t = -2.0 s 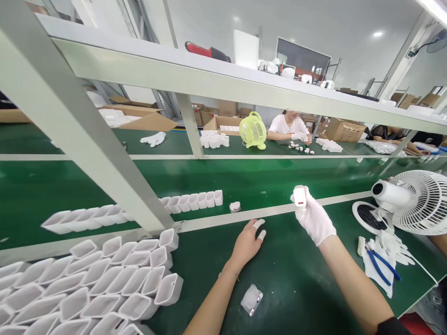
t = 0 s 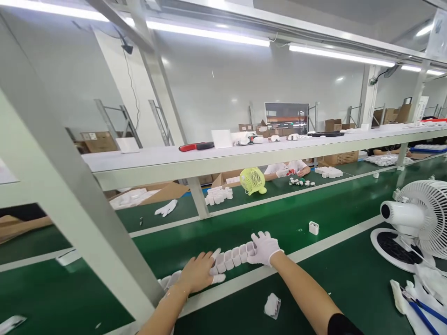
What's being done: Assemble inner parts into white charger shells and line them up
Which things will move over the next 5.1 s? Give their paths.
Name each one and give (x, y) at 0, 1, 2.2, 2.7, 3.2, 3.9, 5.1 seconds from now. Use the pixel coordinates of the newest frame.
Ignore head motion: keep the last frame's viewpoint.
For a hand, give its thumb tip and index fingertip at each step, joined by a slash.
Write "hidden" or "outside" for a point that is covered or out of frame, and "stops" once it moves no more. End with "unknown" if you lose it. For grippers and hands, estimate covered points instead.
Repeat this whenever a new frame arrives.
charger inner circuit module: hidden hidden (276, 324) (276, 324) (276, 324) outside (259, 327)
long row of white charger shells: (233, 257) (275, 262) (296, 288) stops
short row of white charger shells: (170, 281) (170, 281) (222, 271) (229, 301) (209, 312) stops
white charger shell: hidden hidden hidden hidden (252, 278) outside (232, 332)
left hand: (221, 267)/(221, 251) (259, 274)/(259, 255) (216, 280)/(219, 272) (227, 313)/(234, 286) (264, 299)/(259, 258) outside/(230, 293) (235, 332)/(243, 296)
right hand: (248, 260)/(252, 233) (286, 270)/(284, 248) (237, 270)/(239, 262) (252, 291)/(247, 277) (271, 284)/(267, 266) outside (290, 329)/outside

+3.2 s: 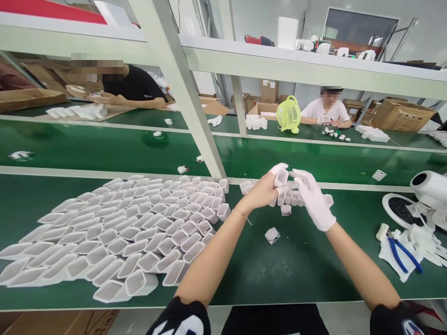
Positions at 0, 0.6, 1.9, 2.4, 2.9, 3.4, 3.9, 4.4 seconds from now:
charger inner circuit module: (286, 210) (281, 217) (284, 195) (290, 199) (293, 189) (292, 186) (299, 185) (295, 186)
white charger shell: (281, 176) (268, 186) (273, 192) (280, 192) (285, 193) (287, 189) (294, 189) (290, 189)
left hand: (287, 188)/(287, 167) (274, 194)/(274, 167) (272, 188)/(282, 171) (278, 189)/(290, 174) (292, 193)/(296, 173) (294, 188)/(295, 172) (286, 185)/(298, 176) (277, 185)/(293, 177)
right hand: (294, 181)/(292, 174) (283, 216)/(280, 216) (301, 204)/(283, 197) (283, 218)/(282, 199) (293, 180)/(294, 155) (288, 175)/(276, 172) (293, 184)/(293, 170) (289, 186)/(282, 171)

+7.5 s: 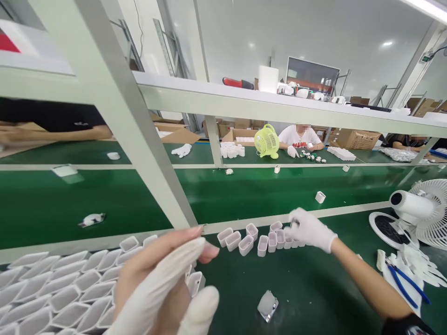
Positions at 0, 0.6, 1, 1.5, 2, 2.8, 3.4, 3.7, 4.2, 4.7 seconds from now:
charger inner circuit module: (294, 226) (316, 268) (320, 258) (325, 245) (304, 265) (299, 268) (298, 269) stops
white charger shell: hidden hidden (271, 247) (269, 246) (284, 261) (287, 268) (287, 269) (288, 270) (289, 268) (294, 272)
left hand: (213, 276)/(200, 241) (301, 258)/(298, 252) (300, 260)/(298, 272) (265, 253)/(264, 243) (279, 261)/(277, 247) (286, 278)/(290, 253) (283, 277)/(291, 255) (281, 279)/(292, 256) (286, 278)/(291, 254) (289, 280)/(294, 257)
right hand: (286, 231)/(290, 228) (308, 272)/(307, 251) (303, 263)/(297, 236) (329, 233)/(326, 245) (310, 257)/(295, 249) (297, 273)/(294, 254) (297, 272)/(296, 261) (296, 272)/(295, 268) (298, 272)/(298, 258) (301, 277)/(294, 261)

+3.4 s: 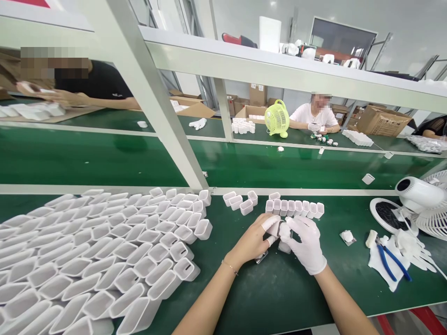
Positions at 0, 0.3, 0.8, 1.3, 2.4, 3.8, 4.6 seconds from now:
white charger shell: (274, 227) (274, 228) (275, 227) (278, 229) (265, 205) (296, 175) (296, 175)
charger inner circuit module: (123, 164) (123, 164) (123, 164) (123, 164) (123, 164) (266, 172) (302, 217)
left hand: (272, 235)/(281, 219) (271, 236)/(282, 220) (275, 236)/(281, 219) (277, 238)/(283, 221) (261, 204)/(262, 194) (268, 177)/(267, 174) (270, 215)/(272, 201)
right hand: (284, 233)/(284, 224) (283, 232)/(282, 229) (285, 232)/(286, 222) (286, 236)/(282, 223) (290, 227)/(283, 211) (291, 223)/(289, 231) (304, 215)/(300, 208)

